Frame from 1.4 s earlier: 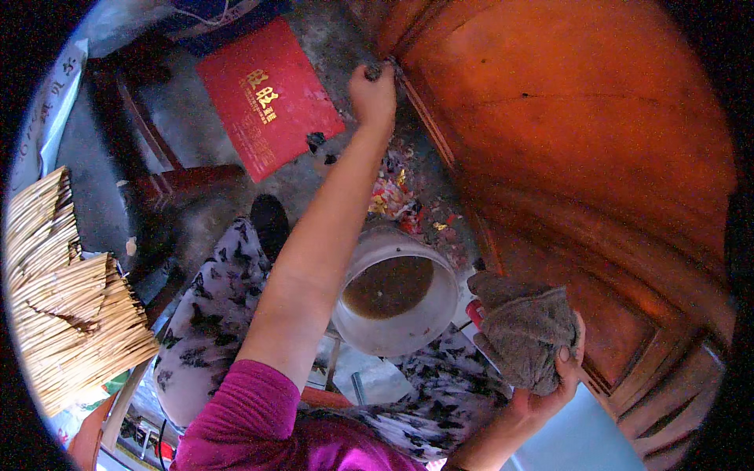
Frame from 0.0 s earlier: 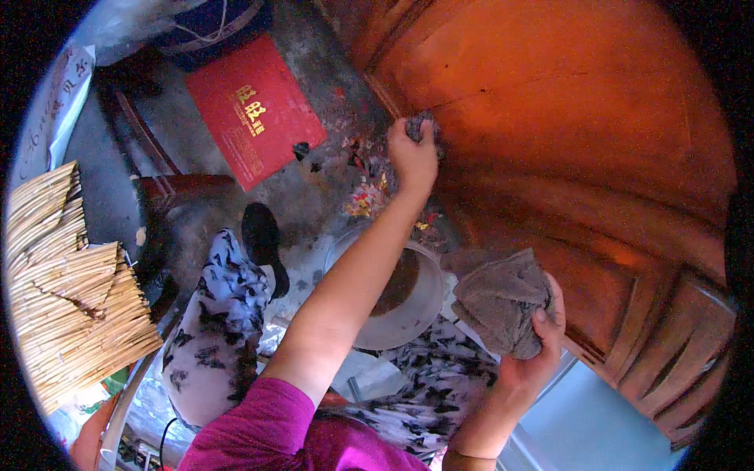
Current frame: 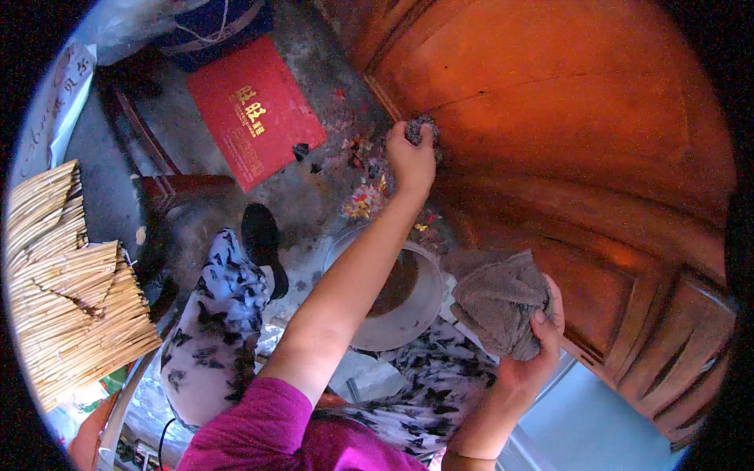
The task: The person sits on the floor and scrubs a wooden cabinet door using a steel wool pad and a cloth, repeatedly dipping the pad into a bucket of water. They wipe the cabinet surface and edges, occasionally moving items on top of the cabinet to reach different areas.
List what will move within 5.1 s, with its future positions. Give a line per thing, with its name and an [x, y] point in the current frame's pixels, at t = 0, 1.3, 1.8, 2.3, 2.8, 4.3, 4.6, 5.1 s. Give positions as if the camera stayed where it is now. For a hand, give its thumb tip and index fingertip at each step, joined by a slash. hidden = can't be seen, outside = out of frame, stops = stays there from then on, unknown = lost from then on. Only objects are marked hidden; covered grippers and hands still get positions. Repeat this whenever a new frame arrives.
steel wool pad: [421, 132] [471, 136] [444, 132] [462, 213] [435, 258] [408, 227] [410, 231] [418, 240]
gray-brown cloth: [501, 305] [501, 307] [498, 308] [622, 293] [541, 63] [590, 12] [658, 49] [391, 89]
left hand: [428, 126]/[417, 129] [486, 131]/[468, 129] [456, 128]/[442, 130] [476, 218]/[451, 197] [451, 256]/[442, 225] [416, 237]/[404, 177] [421, 239]/[414, 184] [426, 247]/[418, 196]
right hand: [540, 316]/[540, 273] [538, 319]/[541, 276] [532, 325]/[535, 278] [614, 316]/[657, 301] [479, 77]/[465, 53] [605, 38]/[642, 26] unknown

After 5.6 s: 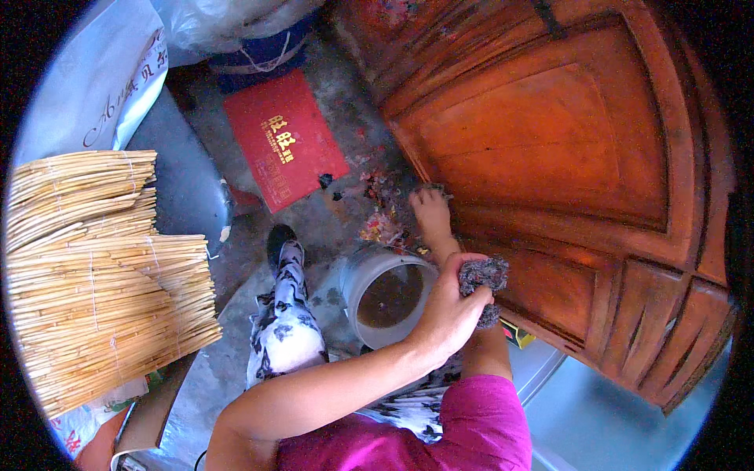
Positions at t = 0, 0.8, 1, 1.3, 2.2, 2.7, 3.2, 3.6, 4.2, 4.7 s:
steel wool pad: [484, 283] [429, 212] [407, 191] [405, 189] [398, 191] [387, 186] [415, 181] [435, 192] [407, 175] [434, 198]
gray-brown cloth: [434, 191] [442, 191] [439, 207] [577, 196] [499, 201] [476, 164] [447, 211] [457, 237] [439, 223] [448, 249]
white plastic bucket: [391, 298] [391, 298] [391, 298] [391, 298] [391, 298] [391, 298] [391, 298] [391, 298] [382, 306] [375, 323]
left hand: [482, 291]/[483, 262] [434, 212]/[437, 196] [414, 189]/[415, 169] [409, 187]/[410, 172] [405, 191]/[402, 166] [393, 184]/[395, 167] [404, 161]/[423, 166] [439, 169]/[463, 183] [398, 151]/[433, 148] [432, 175]/[460, 180]
right hand: [422, 212]/[413, 196] [422, 206]/[418, 199] [457, 199]/[449, 188] [559, 222]/[565, 211] [474, 211]/[483, 203] [486, 196]/[481, 177] [451, 221]/[479, 200] [449, 253]/[485, 218] [423, 302]/[416, 279] [411, 329]/[409, 306]

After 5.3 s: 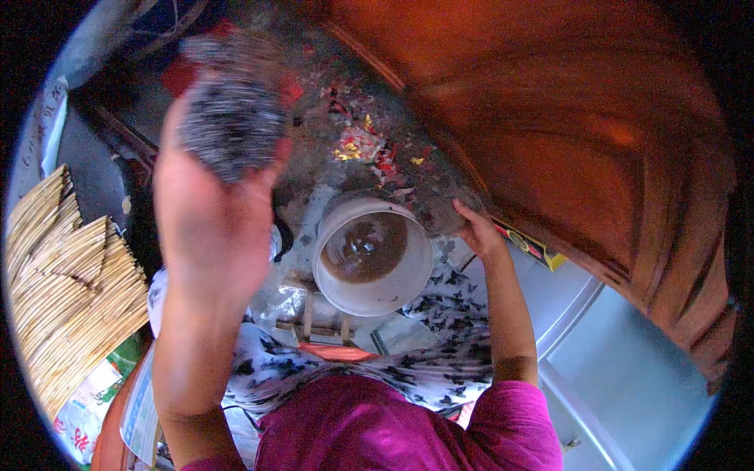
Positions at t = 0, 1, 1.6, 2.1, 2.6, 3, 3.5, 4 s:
steel wool pad: [233, 108] [127, 156] [142, 159] [108, 187] [100, 160] [112, 144] [184, 129] [295, 136]
gray-brown cloth: [444, 215] [435, 193] [381, 104] [389, 175] [425, 172] [381, 94] [320, 54] [311, 75]
left hand: [191, 104]/[223, 74] [114, 138]/[160, 105] [113, 133]/[163, 97] [96, 149]/[146, 109] [71, 138]/[131, 87] [84, 126]/[130, 87] [163, 126]/[197, 112] [270, 129]/[306, 125]
right hand: [454, 203]/[447, 196] [447, 177]/[452, 178] [378, 109]/[401, 103] [391, 164]/[395, 164] [435, 155]/[455, 158] [378, 103]/[395, 95] [331, 77]/[340, 54] [236, 170]/[218, 130]

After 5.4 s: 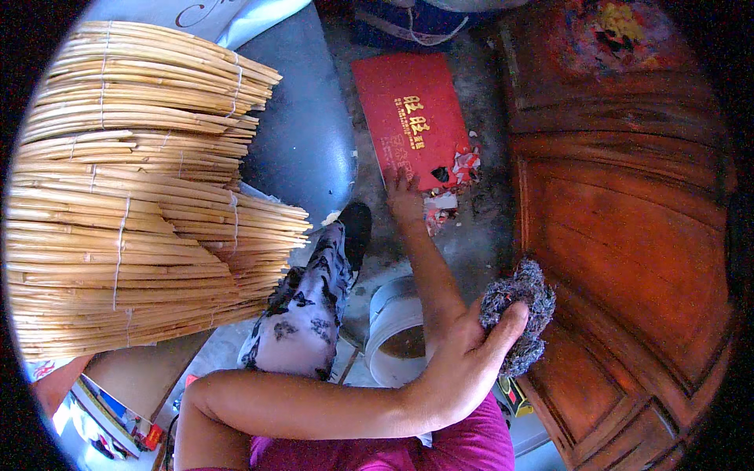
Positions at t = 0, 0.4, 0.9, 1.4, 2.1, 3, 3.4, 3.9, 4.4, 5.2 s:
steel wool pad: [521, 316] [514, 314] [533, 312] [525, 305] [522, 303] [465, 219] [458, 235] [474, 225] [468, 237] [543, 285]
gray-brown cloth: [487, 203] [487, 203] [487, 203] [487, 203] hidden [460, 257] [484, 191] [418, 253] [473, 164] [428, 341]
red cardboard with gold lettering: [412, 121] [420, 117] [443, 153] [411, 158] [356, 79] stops
left hand: [520, 308]/[530, 311] [518, 307]/[531, 311] [538, 307]/[549, 308] [533, 298]/[539, 305] [521, 289]/[516, 266] [459, 200]/[486, 187] [438, 224]/[471, 195] [461, 229]/[485, 186] [451, 228]/[478, 193] [557, 274]/[563, 272]
right hand: [391, 193]/[388, 167] [423, 189]/[413, 166] [497, 208]/[508, 188] [450, 213]/[455, 195] [380, 182]/[377, 168] [454, 263]/[471, 243] [473, 200]/[494, 188] [429, 260]/[420, 250] [480, 182]/[483, 163] [437, 355]/[447, 336]

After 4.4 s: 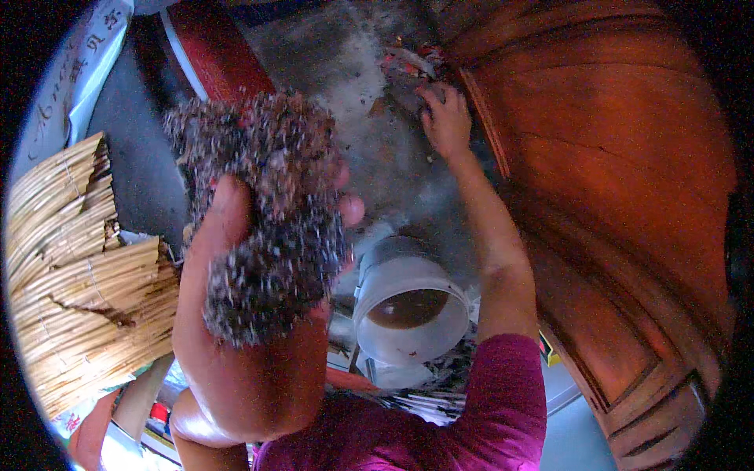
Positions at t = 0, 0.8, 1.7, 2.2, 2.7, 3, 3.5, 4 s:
steel wool pad: [266, 214] [475, 242] [440, 300] hidden hidden hidden hidden hidden
gray-brown cloth: [415, 94] [424, 346] [428, 297] [406, 291] [382, 284] [397, 293] [390, 296] [391, 314]
left hand: [206, 224]/[274, 137] [482, 220]/[509, 208] [440, 303]/[441, 295] [374, 267]/[370, 252] [370, 246]/[381, 249] [379, 256]/[390, 255] [367, 250]/[376, 252] [375, 250]/[388, 252]
right hand: [427, 111]/[421, 89] [432, 324]/[442, 297] [404, 258]/[413, 243] [407, 283]/[429, 275] [399, 275]/[399, 272] [402, 281]/[390, 285] [395, 270]/[415, 262] [402, 291]/[396, 279]

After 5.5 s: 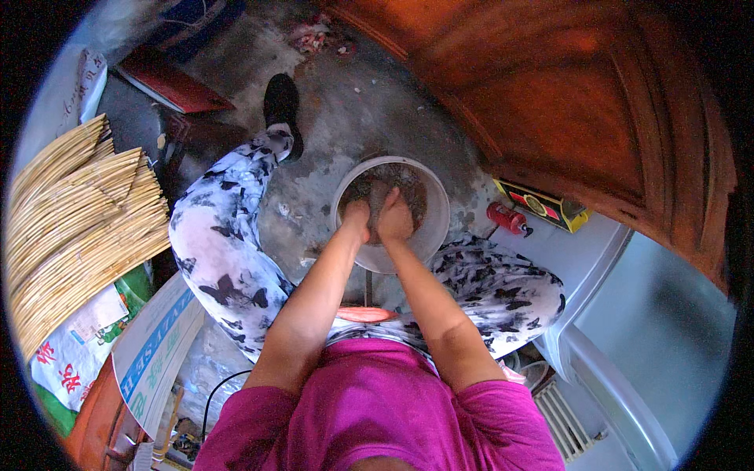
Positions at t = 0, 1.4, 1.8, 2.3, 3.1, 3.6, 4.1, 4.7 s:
gray-brown cloth: [376, 206] [382, 214] [368, 211] [361, 213] [361, 205] [369, 204] [356, 198] [363, 202]
left hand: [363, 193]/[374, 193] [361, 189]/[365, 196] [349, 190]/[361, 195] [357, 192]/[369, 195] [350, 177]/[362, 184] [361, 186]/[372, 190] [353, 180]/[368, 187] [359, 184]/[372, 186]
right hand: [388, 188]/[389, 196] [405, 192]/[411, 193] [384, 195]/[395, 193] [372, 202]/[376, 211] [359, 198]/[366, 191] [388, 194]/[389, 198] [359, 193]/[362, 189] [381, 188]/[390, 192]

